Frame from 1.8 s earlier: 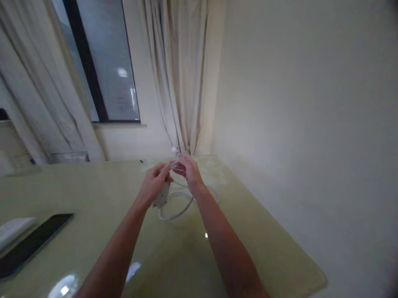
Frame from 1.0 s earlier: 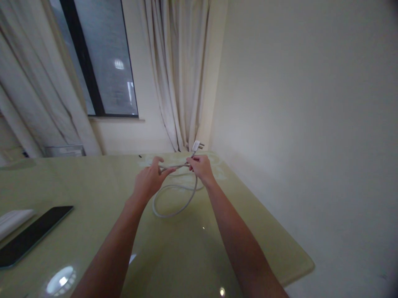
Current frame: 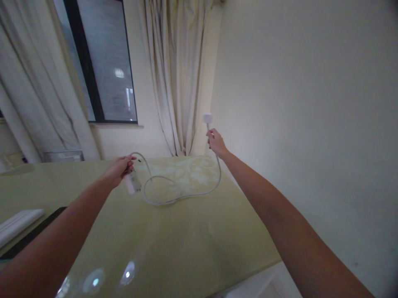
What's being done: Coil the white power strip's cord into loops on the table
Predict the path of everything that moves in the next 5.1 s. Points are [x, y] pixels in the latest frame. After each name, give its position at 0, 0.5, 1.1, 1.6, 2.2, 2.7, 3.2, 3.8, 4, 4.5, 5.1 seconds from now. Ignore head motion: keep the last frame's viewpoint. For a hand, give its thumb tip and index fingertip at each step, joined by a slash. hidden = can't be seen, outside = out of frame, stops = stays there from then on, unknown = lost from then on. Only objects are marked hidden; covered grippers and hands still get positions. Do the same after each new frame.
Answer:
white power strip with cord: [171, 186] [165, 188] [175, 187] [178, 186] [173, 184] [171, 184] [161, 177] [174, 162] [171, 168] [172, 175] [182, 177]
left hand: [136, 153]/[137, 159] [164, 162]/[166, 165] [175, 172]/[173, 175] [176, 177]/[174, 180] [174, 167]/[172, 168] [152, 161]/[160, 165] [136, 160]/[137, 164] [105, 154]/[113, 158] [143, 153]/[147, 160] unknown
right hand: [208, 133]/[206, 135] [169, 154]/[165, 165] [169, 159]/[171, 158] [165, 155]/[159, 161] [162, 161]/[161, 167] [158, 169]/[156, 173] [174, 172]/[175, 180] [203, 153]/[208, 158] [181, 158]/[180, 156] [189, 152]/[190, 148] [184, 153]/[182, 150]

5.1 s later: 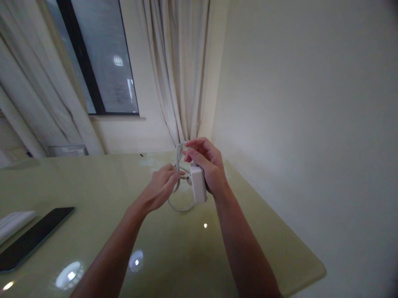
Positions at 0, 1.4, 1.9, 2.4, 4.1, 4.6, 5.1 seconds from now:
white power strip with cord: [188, 179] [176, 173] [176, 173] [180, 171] [190, 181] [177, 183] [182, 182]
left hand: [182, 173]/[181, 185] [111, 153]/[123, 161] [119, 157]/[119, 165] [142, 180]/[146, 181] [162, 191]/[159, 197] [168, 193]/[165, 192] [173, 195]/[165, 194]
right hand: [190, 149]/[188, 146] [240, 147]/[236, 138] [247, 148]/[241, 143] [221, 141]/[214, 141] [216, 140]/[205, 142] [184, 147]/[182, 148] [194, 141]/[190, 144]

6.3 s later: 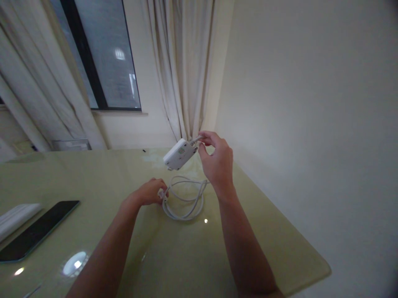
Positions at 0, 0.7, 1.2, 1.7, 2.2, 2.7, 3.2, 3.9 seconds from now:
white power strip with cord: [184, 180] [172, 172] [171, 172] [161, 187] [166, 186] [168, 181] [175, 182] [183, 184]
left hand: [159, 202]/[166, 197] [156, 155]/[142, 141] [168, 161]/[156, 135] [156, 144]/[157, 149] [43, 130]/[75, 136] [158, 150]/[165, 164] [172, 171]/[176, 157] [178, 175]/[178, 164]
right hand: [203, 144]/[198, 134] [186, 145]/[196, 159] [155, 175]/[165, 144] [160, 164]/[163, 171] [167, 175]/[172, 170] [169, 156]/[170, 143] [186, 139]/[188, 145] [187, 141]/[189, 145]

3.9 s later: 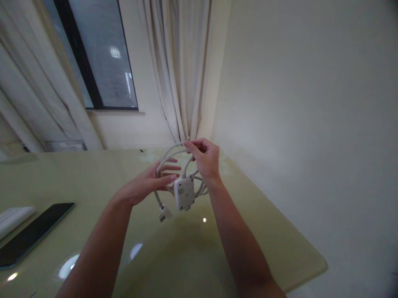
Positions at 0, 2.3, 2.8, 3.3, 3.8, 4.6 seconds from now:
white power strip with cord: [182, 184] [192, 178] [198, 192] [178, 214] [166, 203] [149, 186]
right hand: [185, 140]/[188, 145] [212, 143]/[212, 157] [231, 160]/[225, 173] [202, 174]/[200, 181] [201, 175]/[196, 182] [169, 176]/[172, 174]

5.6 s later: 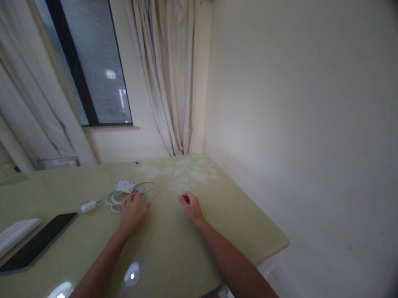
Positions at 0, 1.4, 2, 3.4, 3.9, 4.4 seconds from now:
white power strip with cord: [123, 194] [151, 177] [159, 169] [160, 171] stops
left hand: [147, 202]/[144, 199] [135, 155]/[136, 166] [141, 162]/[148, 167] [150, 169]/[155, 178] [158, 173]/[154, 173] [143, 175]/[155, 160]
right hand: [179, 196]/[181, 201] [166, 168]/[163, 170] [164, 153]/[162, 157] [162, 156]/[165, 163] [162, 156]/[167, 164] [168, 155]/[173, 163]

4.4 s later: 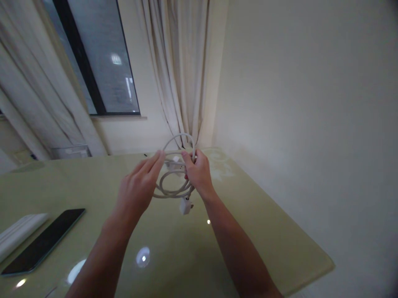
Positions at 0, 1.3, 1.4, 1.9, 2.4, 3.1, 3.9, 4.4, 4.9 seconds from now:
white power strip with cord: [175, 171] [173, 173] [172, 174] [167, 180] [173, 165] [189, 165] [177, 165] stops
left hand: [154, 174]/[167, 157] [151, 164]/[154, 169] [153, 168]/[156, 171] [132, 155]/[133, 162] [126, 159]/[125, 164] [166, 168]/[164, 166] [180, 168]/[177, 163] [165, 163]/[166, 162] [169, 176]/[171, 160]
right hand: [183, 150]/[188, 159] [180, 156]/[185, 162] [178, 157]/[185, 162] [172, 168]/[176, 170] [202, 143]/[206, 152] [210, 139]/[209, 149] [171, 157]/[177, 153] [184, 150]/[187, 152] [190, 145]/[194, 149]

